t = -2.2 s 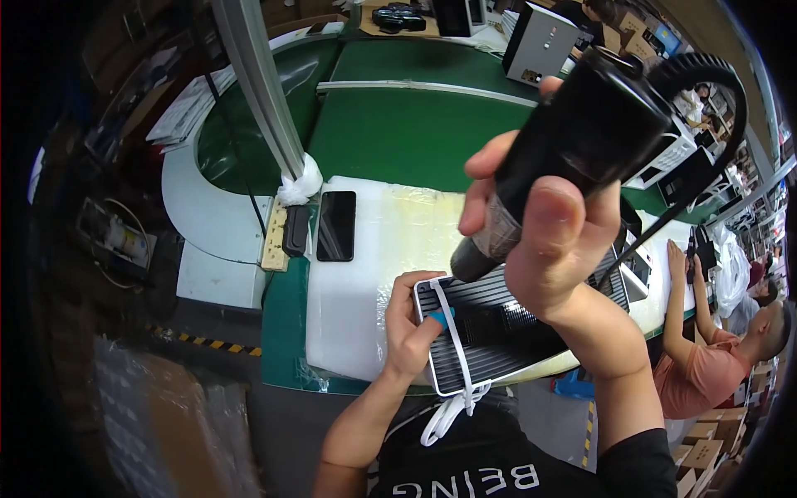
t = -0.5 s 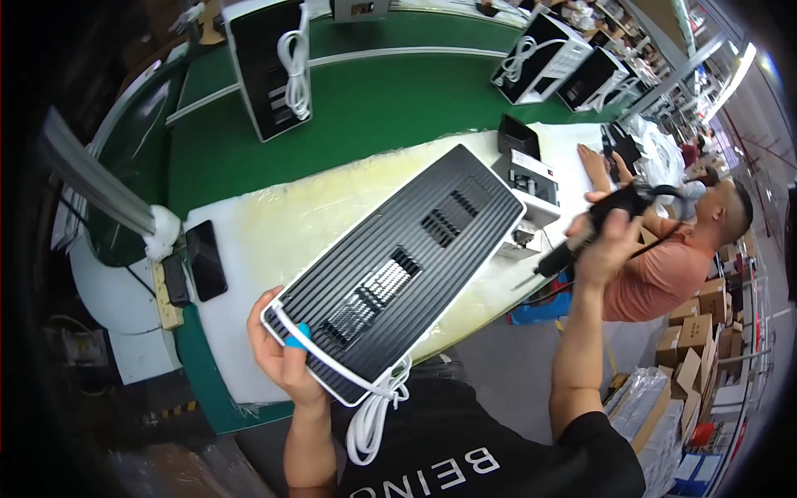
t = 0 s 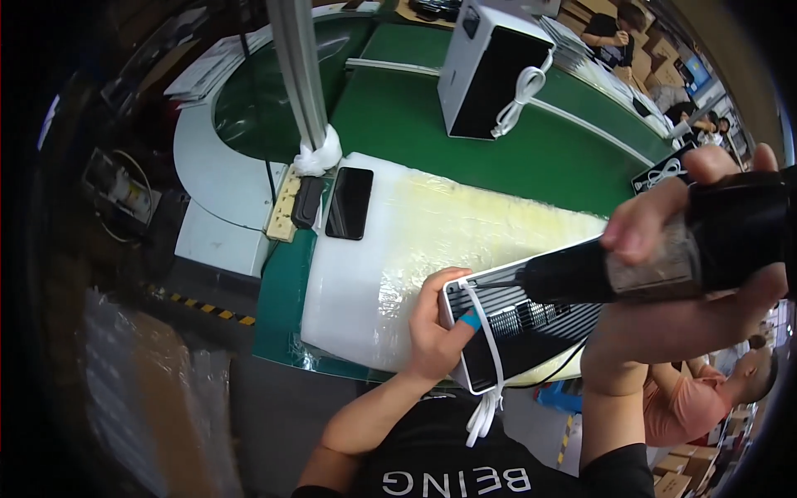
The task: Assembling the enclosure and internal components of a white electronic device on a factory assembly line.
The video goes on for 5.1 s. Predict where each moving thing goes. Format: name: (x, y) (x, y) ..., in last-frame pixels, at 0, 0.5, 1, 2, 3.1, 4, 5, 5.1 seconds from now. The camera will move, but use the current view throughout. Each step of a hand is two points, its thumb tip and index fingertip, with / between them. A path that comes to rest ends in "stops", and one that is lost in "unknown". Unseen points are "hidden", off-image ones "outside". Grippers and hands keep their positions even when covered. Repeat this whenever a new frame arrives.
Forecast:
black corded electric screwdriver: (666, 255) (608, 232) (623, 190) (563, 343) (528, 343) (549, 283) stops
white appliance with black ribbed panel: (529, 317) (521, 327) (521, 315) (481, 216) (396, 67) (430, 69) stops
left hand: (469, 314)/(459, 275) (478, 315)/(464, 278) (466, 307)/(456, 269) (431, 150)/(420, 129) (386, 32)/(414, 14) (429, 249)/(438, 247) (439, 222)/(445, 229) (438, 224)/(443, 234)
right hand: (761, 206)/(697, 147) (684, 254)/(623, 93) (738, 185)/(656, 71) (596, 316)/(546, 323) (553, 320)/(522, 319) (499, 245)/(517, 234) (448, 222)/(439, 212) (448, 221)/(437, 212)

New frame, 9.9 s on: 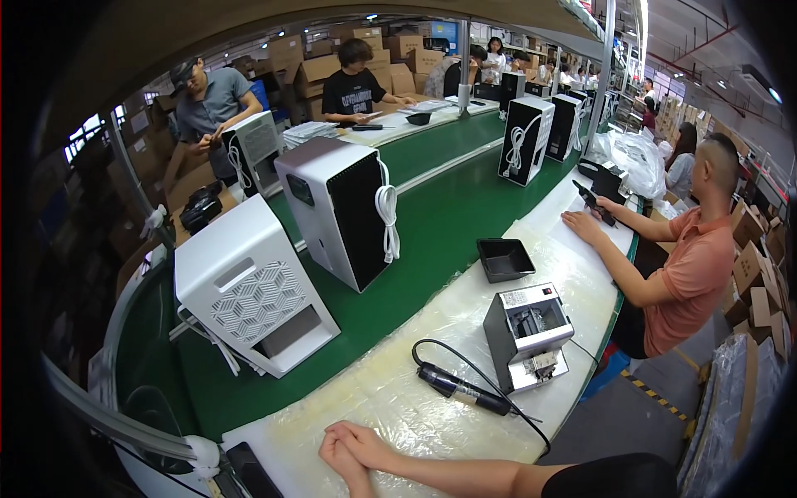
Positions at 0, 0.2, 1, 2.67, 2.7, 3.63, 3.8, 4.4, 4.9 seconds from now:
right hand: (338, 431)/(329, 431) (341, 428)/(331, 428) (342, 426)/(333, 428) (335, 427)/(327, 431) (335, 427)/(326, 431) (330, 429)/(322, 433) (330, 430)/(321, 433) (325, 431)/(318, 434) (322, 433)/(314, 435)

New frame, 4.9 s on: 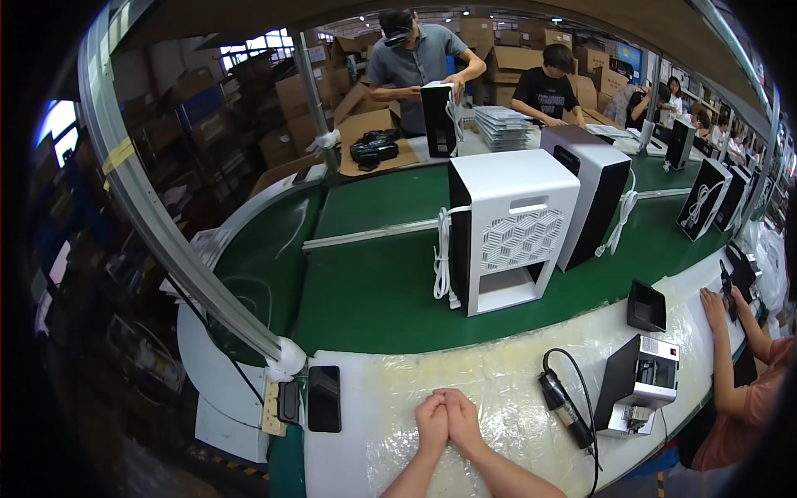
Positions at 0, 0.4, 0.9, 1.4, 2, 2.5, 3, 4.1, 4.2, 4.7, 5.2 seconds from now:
left hand: (444, 402)/(453, 402) (441, 403)/(450, 403) (440, 405)/(448, 403) (436, 403)/(445, 402) (434, 401)/(442, 403) (433, 404)/(441, 403) (431, 403)/(438, 403) (417, 402)/(423, 404) (416, 402)/(421, 405) (405, 398)/(411, 405) (398, 393)/(407, 395)
right hand: (450, 395)/(436, 394) (446, 394)/(434, 394) (445, 395)/(432, 395) (442, 394)/(429, 394) (437, 394)/(426, 394) (438, 394)/(426, 394) (434, 394)/(423, 393) (419, 395)/(409, 393) (417, 395)/(406, 393) (405, 393)/(396, 390) (409, 389)/(397, 387)

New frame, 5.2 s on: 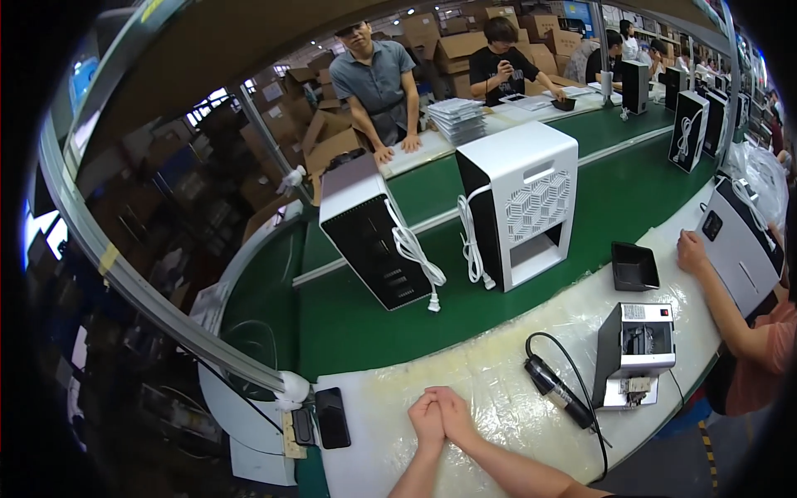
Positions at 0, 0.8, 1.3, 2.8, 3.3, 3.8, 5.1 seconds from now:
black corded electric screwdriver: (559, 392) (559, 392) (559, 392) hidden (708, 426) (690, 392) (684, 462)
white appliance with black ribbed panel: (371, 234) (392, 226) (377, 275) (421, 484) (450, 474) (449, 467) (442, 466)
left hand: (432, 399)/(441, 398) (381, 183)/(368, 182) (292, 249)/(297, 207) outside/(479, 480) (542, 497)/(559, 456) (558, 489)/(556, 461) (563, 486)/(561, 458)
right hand: (441, 392)/(429, 392) (430, 389)/(423, 387) (480, 363)/(468, 353) (554, 378)/(555, 372) (736, 414)/(756, 356) (710, 390)/(736, 340) unknown

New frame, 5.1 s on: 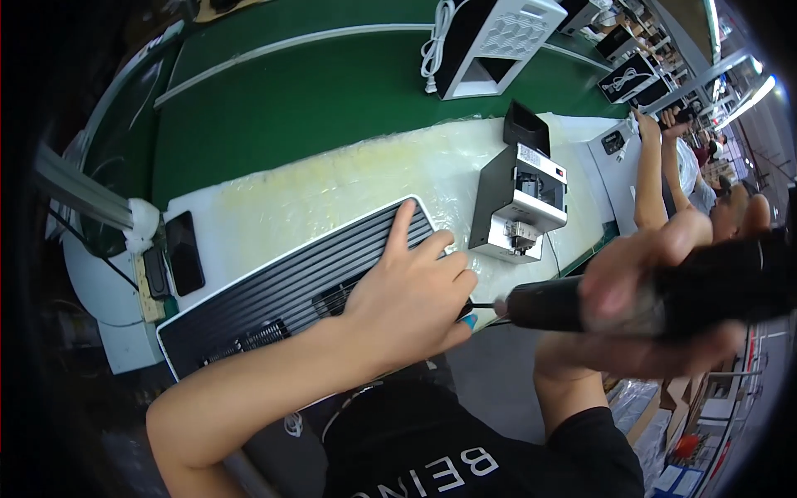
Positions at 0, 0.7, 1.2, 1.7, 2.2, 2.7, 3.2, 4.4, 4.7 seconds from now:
black corded electric screwdriver: (648, 296) (609, 274) (489, 484) (516, 482) (554, 468) (563, 473) (548, 491) (549, 421) (640, 252)
white appliance with black ribbed panel: (311, 293) (315, 309) (311, 316) stops
left hand: (461, 326)/(458, 287) (339, 389)/(324, 343) (346, 386)/(319, 348) (337, 384)/(328, 367) (333, 386)/(331, 372) (320, 384)/(329, 380) (342, 401)/(326, 379) (300, 397)/(289, 360) (259, 421)/(215, 394)
right hand: (735, 334)/(737, 193) (650, 275)/(647, 217) unknown

